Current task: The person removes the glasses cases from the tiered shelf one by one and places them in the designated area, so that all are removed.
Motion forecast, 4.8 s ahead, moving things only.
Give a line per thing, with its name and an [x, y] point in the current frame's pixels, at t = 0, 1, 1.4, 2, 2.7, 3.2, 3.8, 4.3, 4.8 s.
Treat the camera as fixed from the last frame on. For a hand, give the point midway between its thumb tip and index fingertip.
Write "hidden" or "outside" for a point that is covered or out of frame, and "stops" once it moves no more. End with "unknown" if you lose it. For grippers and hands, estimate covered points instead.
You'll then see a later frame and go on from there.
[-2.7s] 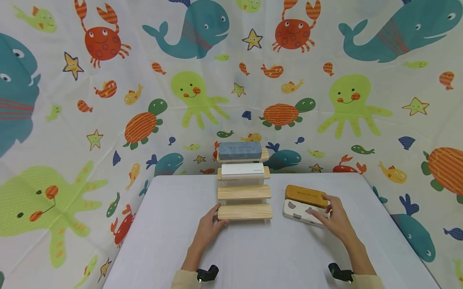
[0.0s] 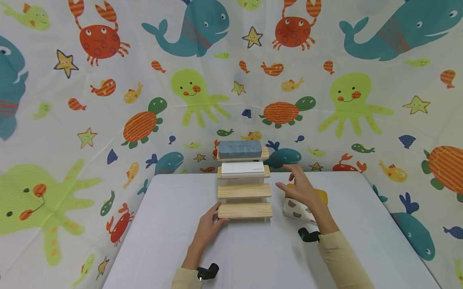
right hand: [276, 175] [263, 171] [257, 169] [254, 170] [253, 171] [252, 171] stops

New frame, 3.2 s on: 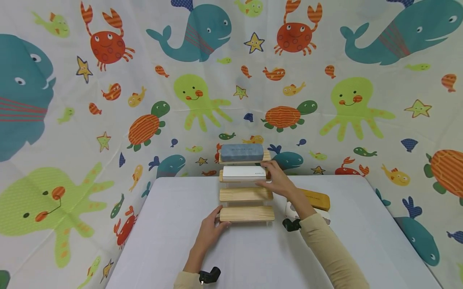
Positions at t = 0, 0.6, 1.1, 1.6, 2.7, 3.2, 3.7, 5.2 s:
plain white glasses case: [245, 173] [244, 173] [244, 174] [245, 174] [248, 175] [251, 174] [254, 176] [263, 180]
right hand: [254, 174] [253, 175] [252, 175] [252, 175] [255, 175] [258, 176] [261, 177] [271, 182]

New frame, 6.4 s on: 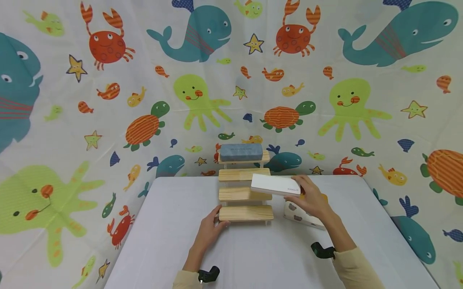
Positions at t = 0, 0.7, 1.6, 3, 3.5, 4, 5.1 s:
plain white glasses case: [276, 185] [286, 192] [296, 206] [303, 225] [305, 228] stops
right hand: [283, 189] [294, 197] [304, 211] [312, 229] [312, 232] [314, 234] [317, 235]

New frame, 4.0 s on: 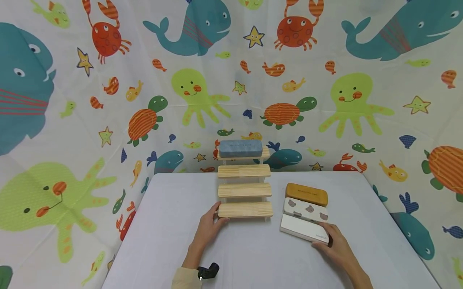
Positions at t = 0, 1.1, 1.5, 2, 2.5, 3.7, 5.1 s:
right hand: [312, 235] [315, 236] [315, 235] [315, 236] [317, 234] [316, 220] [308, 205]

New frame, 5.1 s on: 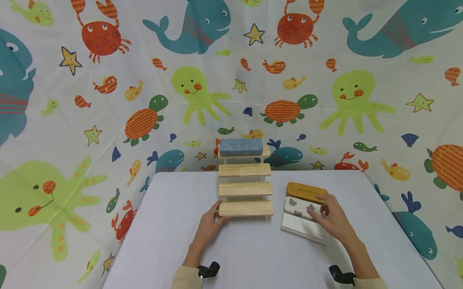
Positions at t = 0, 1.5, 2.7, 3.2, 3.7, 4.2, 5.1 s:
right hand: [308, 204] [288, 185] [278, 173] [275, 169] [271, 161] [266, 155] [256, 149]

